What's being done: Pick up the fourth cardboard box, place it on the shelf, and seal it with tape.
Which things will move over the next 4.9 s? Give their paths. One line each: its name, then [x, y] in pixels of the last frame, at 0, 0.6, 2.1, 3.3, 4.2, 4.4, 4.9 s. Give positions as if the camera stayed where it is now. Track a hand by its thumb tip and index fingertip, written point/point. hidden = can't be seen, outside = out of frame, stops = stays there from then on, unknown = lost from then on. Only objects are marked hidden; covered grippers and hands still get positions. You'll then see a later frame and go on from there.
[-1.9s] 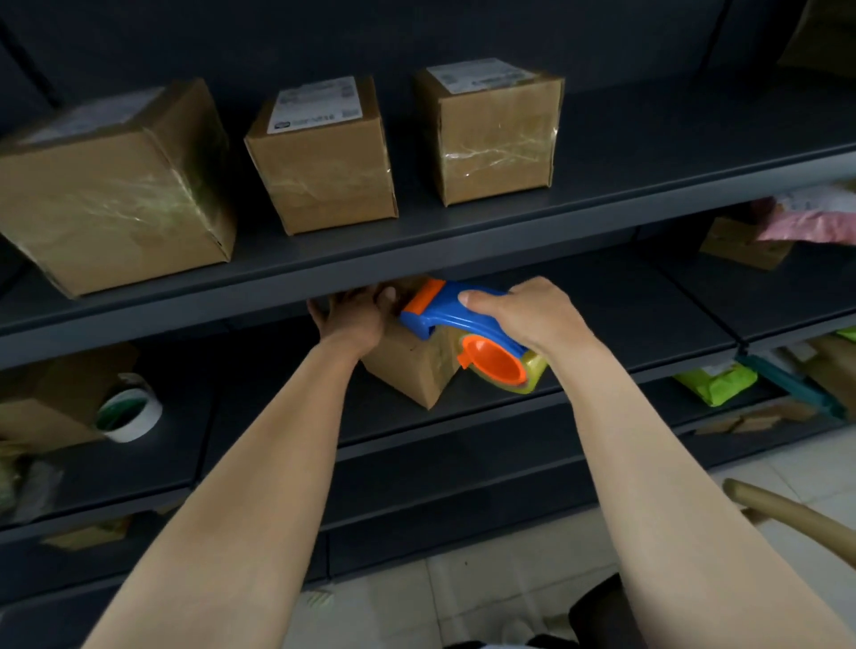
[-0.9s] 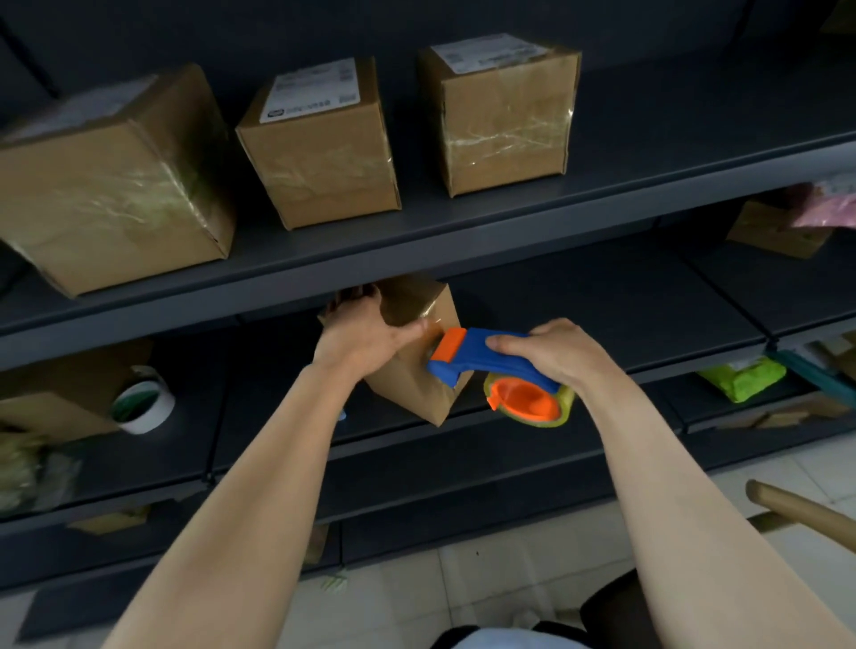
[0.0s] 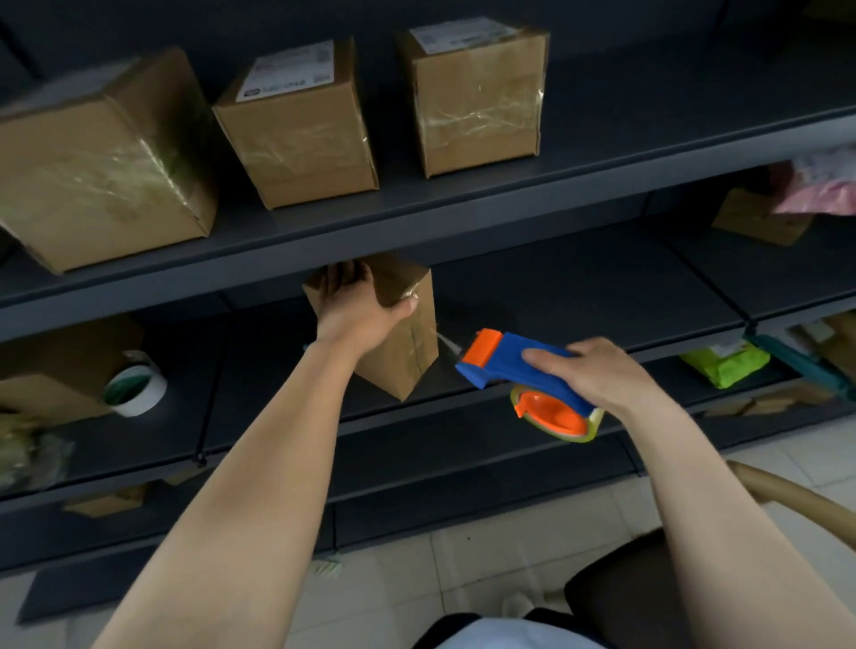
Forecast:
blue and orange tape dispenser: [534, 383] [457, 354] [526, 338] stops
wide labeled cardboard box: [388, 327] [384, 334] [384, 338] [394, 345] [415, 338] [412, 352] [401, 363]
left hand: [414, 296]/[360, 250] [420, 307]/[364, 285] [416, 309]/[365, 284] [353, 307]/[337, 341] [357, 309]/[339, 308] [347, 323]/[333, 314] [387, 416]/[367, 362]
right hand: [521, 348]/[551, 380] [453, 331]/[487, 329] [401, 315]/[451, 308] [427, 315]/[449, 321] [476, 305]/[474, 315] [494, 322]/[484, 332] [426, 364]/[458, 362]

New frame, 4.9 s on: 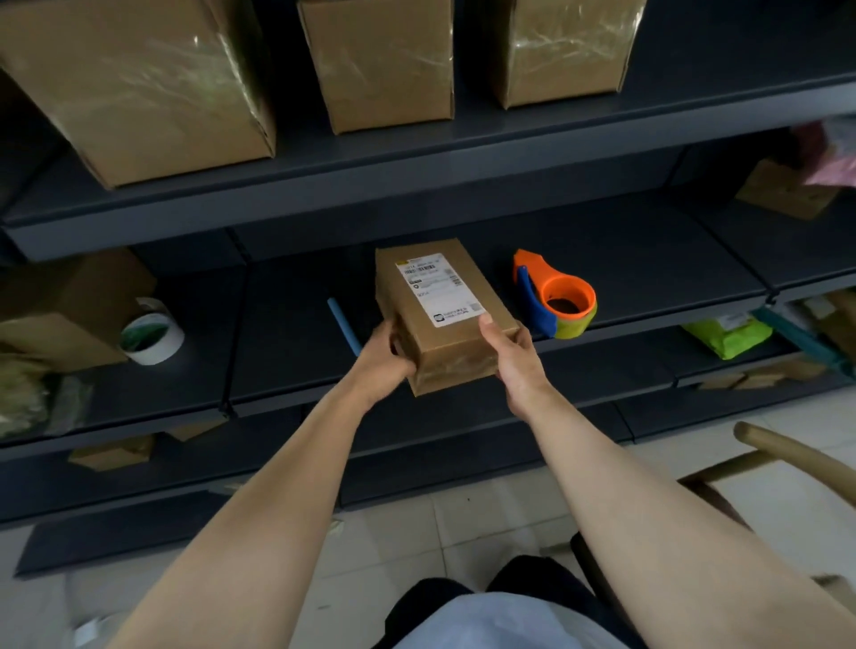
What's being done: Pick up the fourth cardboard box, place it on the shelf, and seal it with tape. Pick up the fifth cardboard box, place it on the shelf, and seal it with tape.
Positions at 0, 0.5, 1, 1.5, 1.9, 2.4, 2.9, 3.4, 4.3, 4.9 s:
wide labeled cardboard box: [441, 314] [432, 324] [515, 362] [850, 455] outside outside outside outside outside hidden
left hand: [428, 366]/[404, 314] [428, 382]/[392, 329] [485, 402]/[449, 352] [735, 480]/[669, 386] outside outside [764, 2]/outside outside outside outside
right hand: [474, 314]/[494, 317] [454, 363]/[488, 325] [530, 381]/[559, 335] [816, 448]/[837, 354] outside outside outside outside outside outside

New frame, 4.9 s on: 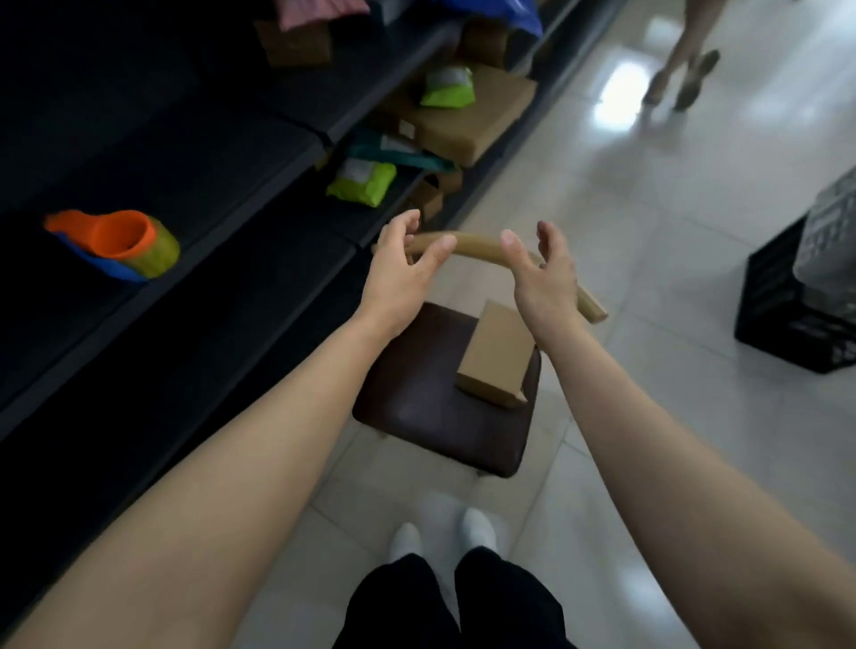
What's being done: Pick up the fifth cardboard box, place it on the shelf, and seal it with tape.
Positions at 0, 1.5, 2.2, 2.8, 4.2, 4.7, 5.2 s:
narrow labeled cardboard box: [498, 353] [499, 347] [468, 351] [417, 299] outside outside outside
left hand: [450, 235]/[417, 209] [504, 332]/[501, 298] [459, 340]/[423, 315] [400, 292]/[345, 266] outside outside outside
right hand: [508, 230]/[540, 219] [512, 356]/[517, 373] [491, 339]/[507, 343] [454, 268]/[478, 260] outside/[45, 242] outside/[9, 230] outside

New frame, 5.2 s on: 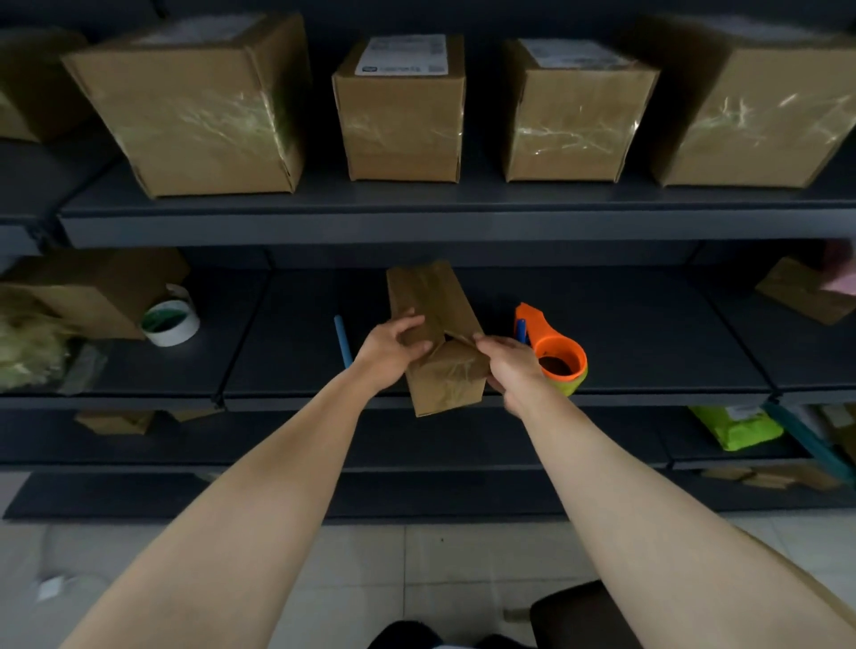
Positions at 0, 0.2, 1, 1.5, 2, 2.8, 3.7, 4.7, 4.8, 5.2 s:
blue and orange tape dispenser: [552, 352] [552, 352] [552, 352] [552, 352] [552, 350] [518, 342] [520, 355] [521, 423] [525, 415] [547, 361]
left hand: [432, 340]/[425, 312] [427, 340]/[424, 313] [423, 341]/[425, 323] [426, 342]/[425, 323] [440, 346]/[426, 320] [470, 331]/[435, 323] [490, 311]/[490, 323] [458, 287]/[450, 301] [458, 284]/[453, 301] [480, 289]/[484, 314]
right hand: [472, 334]/[476, 338] [475, 329]/[479, 338] [474, 332]/[478, 338] [463, 337]/[478, 336] [512, 343]/[536, 343] [552, 314]/[545, 352] [551, 329]/[545, 367] [533, 401]/[559, 439] [536, 393]/[561, 433] [571, 338]/[562, 369]

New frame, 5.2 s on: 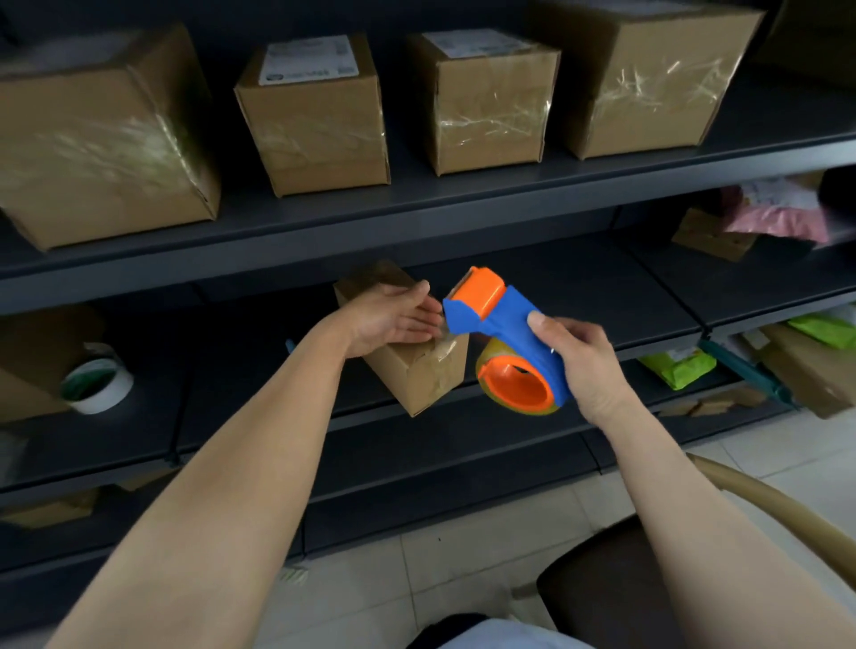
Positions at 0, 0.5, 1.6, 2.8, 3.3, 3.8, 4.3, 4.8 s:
blue and orange tape dispenser: [508, 343] [512, 320] [504, 387] [488, 404] [482, 399] [506, 424] [488, 422] [523, 399]
narrow labeled cardboard box: [407, 343] [407, 343] [409, 335] [412, 334] [407, 328] [408, 331] [409, 329] [419, 327]
left hand: [431, 285]/[440, 310] [449, 297]/[463, 330] [403, 287]/[395, 298] [403, 300]/[392, 300] [424, 320]/[413, 295] [445, 321]/[416, 296] [449, 350]/[415, 294] [390, 359]/[413, 305]
right hand: [528, 316]/[524, 347] [538, 291]/[523, 319] [504, 352]/[525, 383] [486, 375]/[505, 407] [484, 378]/[496, 408] [509, 408]/[533, 441] [488, 396]/[505, 416] [513, 365]/[532, 385]

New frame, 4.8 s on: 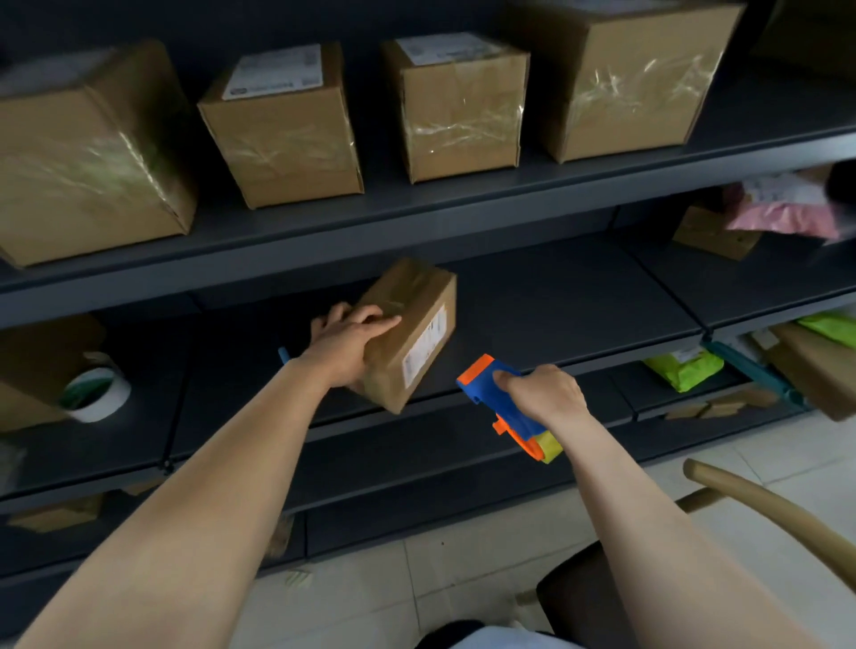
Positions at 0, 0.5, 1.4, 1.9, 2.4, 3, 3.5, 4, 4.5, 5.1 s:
blue and orange tape dispenser: [510, 407] [489, 380] [462, 352] [499, 360] [494, 360] [486, 358] [487, 378] [571, 448] [500, 431] [486, 423]
narrow labeled cardboard box: [404, 335] [402, 340] [384, 367] [384, 367] [383, 360] [389, 357] [397, 348] [402, 349] [398, 348] [395, 343]
left hand: [376, 366]/[400, 311] [378, 357]/[378, 319] [402, 312]/[410, 323] [323, 292]/[326, 309] [334, 303]/[327, 307] [351, 286]/[343, 298] [392, 309]/[357, 290] [393, 308]/[358, 289] [413, 311]/[377, 312] [440, 353]/[401, 310]
right hand: [500, 372]/[520, 392] [472, 353]/[498, 377] [466, 337]/[465, 348] [483, 343]/[507, 358] [474, 341]/[497, 356] [468, 338]/[493, 356] [473, 363]/[491, 381] [556, 430]/[578, 457] [484, 407]/[506, 428] [465, 395]/[491, 408]

